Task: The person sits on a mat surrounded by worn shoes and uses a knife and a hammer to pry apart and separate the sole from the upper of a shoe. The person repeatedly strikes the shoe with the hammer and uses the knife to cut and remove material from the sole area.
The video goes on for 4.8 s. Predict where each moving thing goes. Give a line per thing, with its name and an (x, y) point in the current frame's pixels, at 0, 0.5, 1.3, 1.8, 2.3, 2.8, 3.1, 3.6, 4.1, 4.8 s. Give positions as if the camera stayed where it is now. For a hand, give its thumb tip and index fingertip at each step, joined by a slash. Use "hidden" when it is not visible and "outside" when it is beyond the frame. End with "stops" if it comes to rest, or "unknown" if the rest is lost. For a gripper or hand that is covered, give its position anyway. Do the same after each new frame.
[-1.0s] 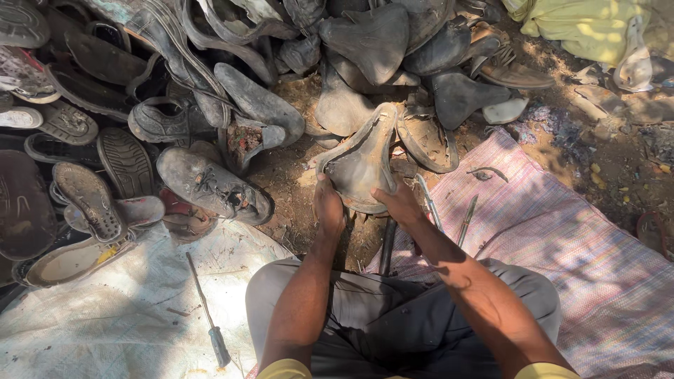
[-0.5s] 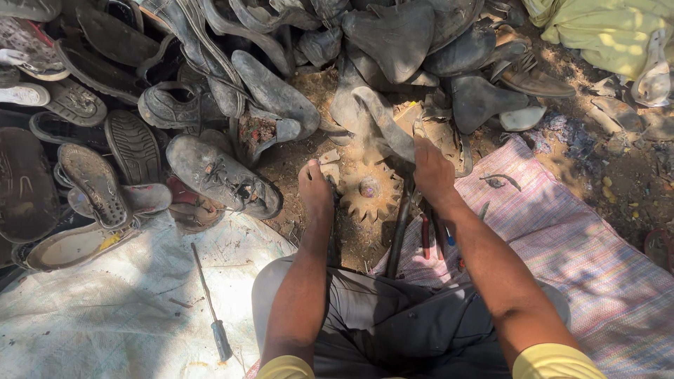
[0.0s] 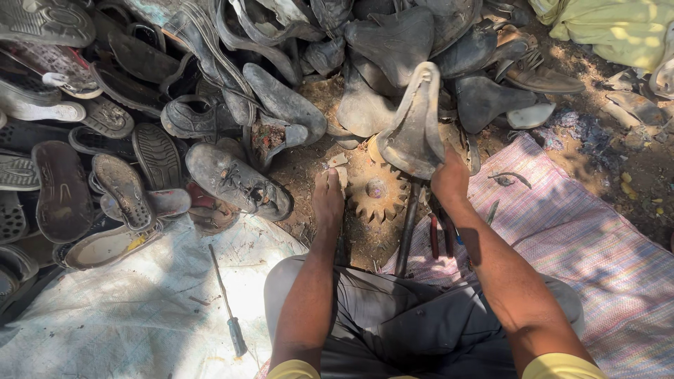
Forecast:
gray bicycle seat cover: (413, 126) (394, 190) outside outside hidden hidden hidden hidden hidden hidden
bicycle seat with rusty underside: (274, 140) (274, 140) (274, 140) (274, 140) (274, 140) (292, 118) (350, 136) (356, 147) (345, 151) (338, 159)
hammer: (409, 223) (409, 223) (409, 223) (409, 223) (409, 223) (409, 223) (409, 223) (409, 223) (409, 223) (420, 195)
left hand: (331, 171)/(333, 177) (357, 185)/(357, 180) outside (187, 251)/(195, 263) (298, 159)/(274, 149) (300, 133)/(290, 136) (366, 138)/(349, 141) (348, 139)/(335, 122) (327, 141)/(321, 145) (319, 152)/(310, 149)
right hand: (443, 165)/(444, 142) (419, 204)/(423, 187) (396, 181)/(401, 170) (410, 188)/(408, 181) (406, 214)/(404, 197) (403, 211)/(401, 193) (406, 213)/(409, 202) (406, 214)/(403, 200) (407, 209)/(407, 198) (403, 231)/(423, 215)

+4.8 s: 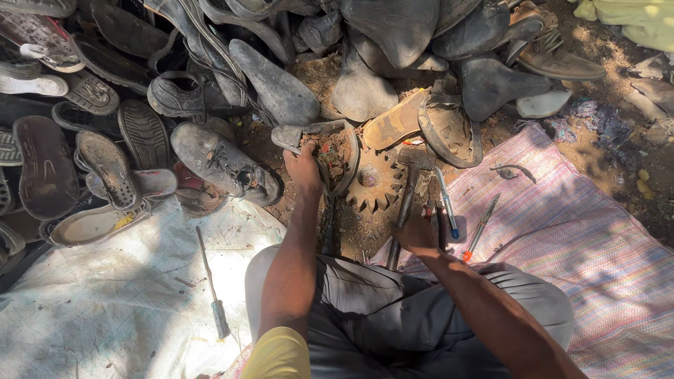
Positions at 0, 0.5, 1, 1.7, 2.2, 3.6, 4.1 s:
bicycle seat with rusty underside: (326, 153) (335, 159) (337, 158) (340, 160) (344, 159) (344, 149) (343, 147)
hammer: (406, 198) (423, 196) (399, 175) (564, 163) (527, 81) (431, 146) (395, 194)
left hand: (309, 143)/(300, 139) (301, 130)/(300, 125) (303, 127)/(301, 122) (305, 130)/(302, 123) (308, 129)/(306, 122) (309, 128)/(310, 123) (305, 128)/(303, 122)
right hand: (391, 229)/(414, 213) (422, 191)/(415, 202) (400, 203)/(411, 199) (478, 174)/(457, 162) (491, 154)/(474, 162) (435, 174)/(432, 195) (406, 210)/(420, 217)

